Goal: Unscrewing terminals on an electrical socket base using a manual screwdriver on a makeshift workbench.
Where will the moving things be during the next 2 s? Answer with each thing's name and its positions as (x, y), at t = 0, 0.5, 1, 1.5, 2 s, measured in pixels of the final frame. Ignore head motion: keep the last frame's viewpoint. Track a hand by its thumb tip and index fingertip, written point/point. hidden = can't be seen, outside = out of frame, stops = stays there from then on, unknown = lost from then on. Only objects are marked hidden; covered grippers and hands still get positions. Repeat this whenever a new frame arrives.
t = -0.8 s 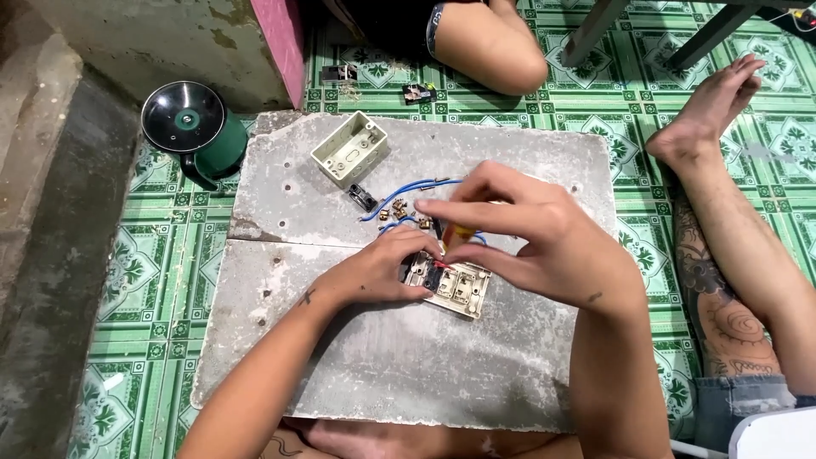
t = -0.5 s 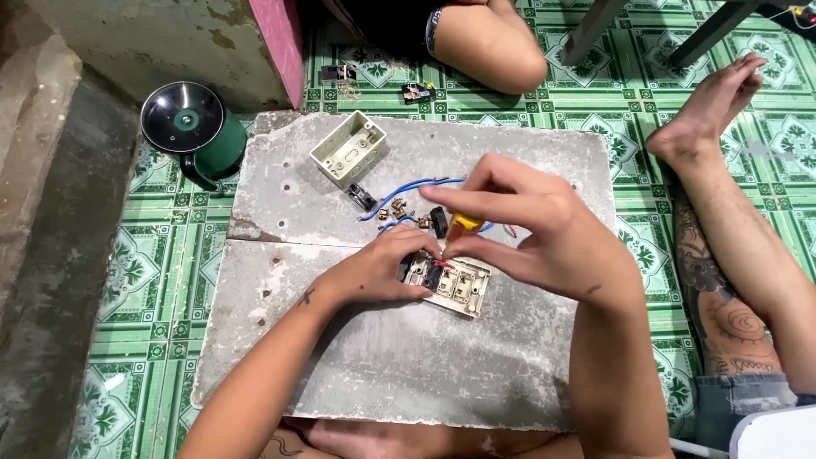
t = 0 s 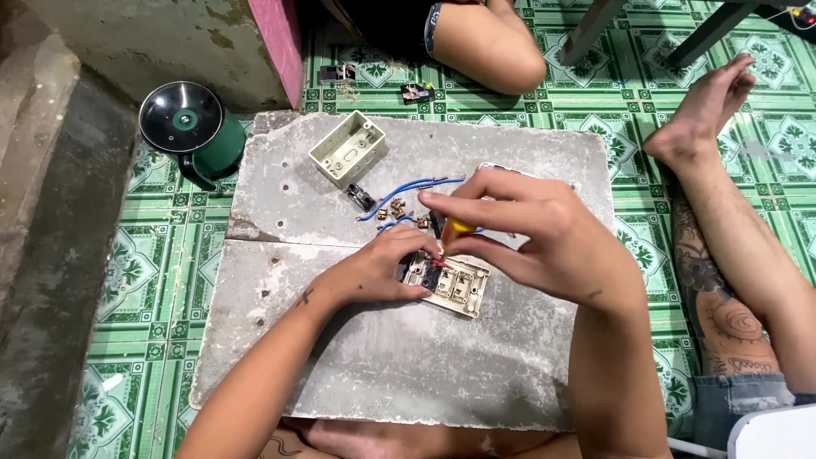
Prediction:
right hand: (455, 250)/(423, 203) (460, 259)/(427, 209) (468, 259)/(421, 220) (455, 254)/(426, 217) (455, 258)/(425, 198)

